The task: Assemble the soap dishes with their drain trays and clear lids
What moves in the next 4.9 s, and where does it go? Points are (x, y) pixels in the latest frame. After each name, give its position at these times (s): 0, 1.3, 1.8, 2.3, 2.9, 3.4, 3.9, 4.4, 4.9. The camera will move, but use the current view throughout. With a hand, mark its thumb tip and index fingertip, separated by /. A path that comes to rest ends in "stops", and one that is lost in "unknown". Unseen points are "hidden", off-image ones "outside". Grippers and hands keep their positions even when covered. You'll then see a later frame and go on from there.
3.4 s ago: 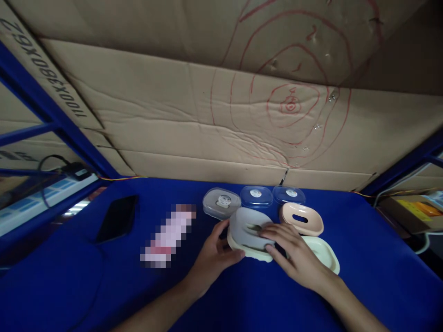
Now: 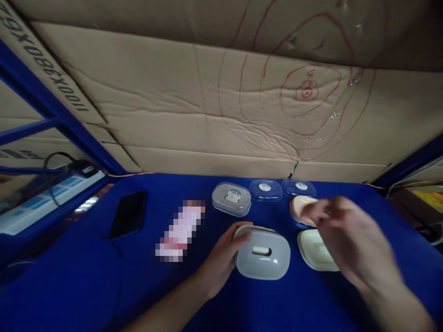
clear plastic lid: (266, 190) (270, 190) (260, 237) (264, 232) (267, 194) (263, 193) stops
gray drain tray: (262, 253) (260, 241) (259, 241) (263, 236) (267, 198) (263, 196) stops
peach drain tray: (302, 209) (302, 209) (302, 209) (302, 209) (302, 209) (302, 209) (302, 209) (309, 212) (254, 227)
cream soap dish base: (318, 250) (318, 250) (318, 250) (318, 250) (318, 250) (335, 248) (273, 233) (244, 229) (236, 220)
left hand: (253, 234)/(254, 227) (244, 223)/(259, 223) (241, 219)/(259, 222) (241, 222)/(258, 221) (229, 215)/(235, 209) (242, 223)/(249, 214) (264, 243)/(274, 236) (236, 218)/(250, 218) (238, 220)/(255, 217)
right hand: (319, 249)/(305, 241) (267, 201)/(267, 181) (266, 270)/(257, 228) (270, 256)/(264, 221) (278, 205)/(275, 181) (322, 252)/(315, 230) (266, 271)/(250, 265) (310, 231)/(305, 218) (262, 252)/(248, 241)

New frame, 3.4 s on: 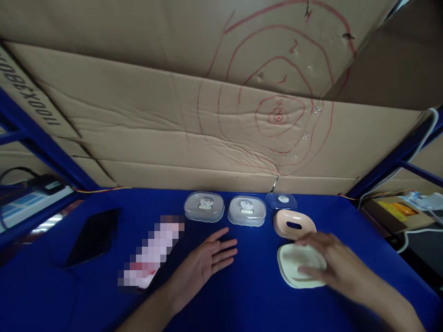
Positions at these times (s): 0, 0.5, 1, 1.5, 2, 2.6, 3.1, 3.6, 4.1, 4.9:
clear plastic lid: (281, 201) (281, 201) (281, 201) (281, 201) (281, 201) (286, 215) (237, 263) (238, 263) (265, 237) (293, 210)
peach drain tray: (295, 225) (295, 225) (287, 226) (227, 247) (225, 252) (229, 259) (233, 266) (237, 264) (265, 238) (293, 213)
cream soap dish base: (302, 265) (236, 254) (205, 251) (194, 241) (210, 247) (210, 255) (212, 258) (224, 254) hidden hidden
left hand: (218, 240)/(229, 230) (238, 262)/(249, 253) (212, 236)/(228, 234) (212, 239)/(232, 234) (219, 241)/(231, 240) (217, 241)/(231, 240) (218, 241)/(240, 240) (221, 245)/(241, 242) (218, 239)/(226, 237) (204, 231)/(206, 228)
right hand: (298, 267)/(293, 244) (239, 294)/(222, 288) (289, 245)/(284, 232) (237, 272)/(223, 261) (235, 287)/(222, 267) (282, 226)/(283, 207) (245, 301)/(230, 260) (248, 292)/(236, 250) unknown

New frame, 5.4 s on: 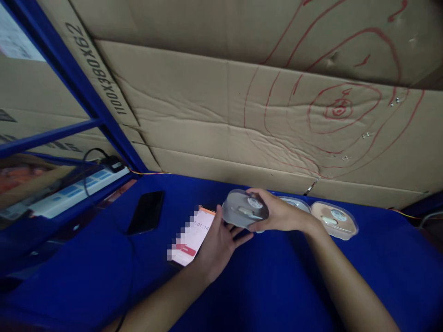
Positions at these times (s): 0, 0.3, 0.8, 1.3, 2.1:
clear plastic lid: (246, 206) (249, 195) (246, 207) stops
gray drain tray: (245, 212) (242, 221) (242, 259) (239, 270) (245, 238)
cream soap dish base: hidden (242, 236) (242, 281) (234, 290) (229, 294)
left hand: (225, 207)/(239, 207) (222, 211)/(235, 210) (213, 249)/(232, 238) (213, 277)/(222, 256) (211, 303)/(205, 268)
right hand: (250, 230)/(246, 192) (249, 211)/(249, 186) (247, 238)/(243, 202) (245, 311)/(232, 260) (244, 264)/(240, 228)

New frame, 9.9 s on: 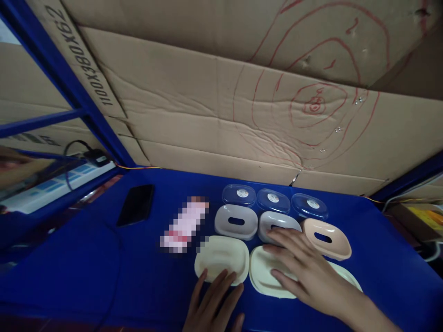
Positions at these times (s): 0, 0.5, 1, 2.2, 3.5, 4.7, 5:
clear plastic lid: (239, 195) (239, 195) (239, 195) (235, 192) (228, 217) (228, 196) (228, 196)
gray drain tray: (236, 221) (236, 221) (234, 215) (223, 255) (229, 221) (228, 199) (228, 199)
cream soap dish base: (276, 271) (276, 271) (276, 271) (276, 271) (276, 271) (264, 260) (247, 270)
right hand: (279, 276)/(265, 253) (224, 287)/(218, 280) (234, 228)/(231, 222) (238, 202)/(236, 185) (232, 238)/(228, 207) (266, 293)/(253, 280) (276, 250)/(268, 233)

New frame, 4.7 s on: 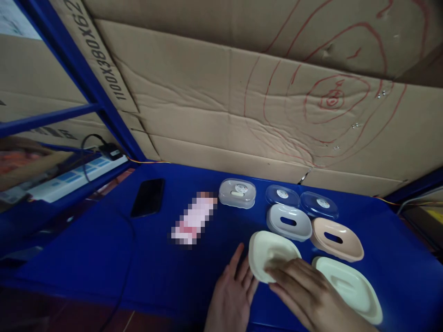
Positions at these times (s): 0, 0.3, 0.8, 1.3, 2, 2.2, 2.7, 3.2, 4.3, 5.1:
clear plastic lid: (282, 196) (282, 196) (282, 196) (282, 196) (282, 196) (282, 196) (282, 196) (282, 196) (282, 196) (255, 260)
gray drain tray: (289, 222) (287, 222) (254, 261) (249, 261) (252, 274) (254, 277) (259, 282) (259, 269) (258, 279) (253, 263)
cream soap dish base: (274, 256) (256, 265) (255, 263) (251, 257) (250, 270) (251, 274) (257, 280) (260, 267) (258, 278) (253, 261)
left hand: (228, 263)/(242, 248) (226, 261)/(245, 250) (229, 260)/(244, 254) (225, 260)/(237, 252) (227, 267)/(246, 256) (226, 267)/(249, 255) (233, 263)/(250, 256) (230, 264)/(250, 250) (230, 263)/(254, 254) (223, 260)/(244, 247)
right hand: (277, 289)/(262, 276) (286, 247)/(277, 230) (268, 291)/(254, 270) (261, 294)/(245, 274) (267, 307)/(248, 292) (266, 327)/(252, 281) (265, 313)/(248, 265) (264, 300)/(251, 252) (269, 321)/(252, 261) (266, 300)/(260, 240)

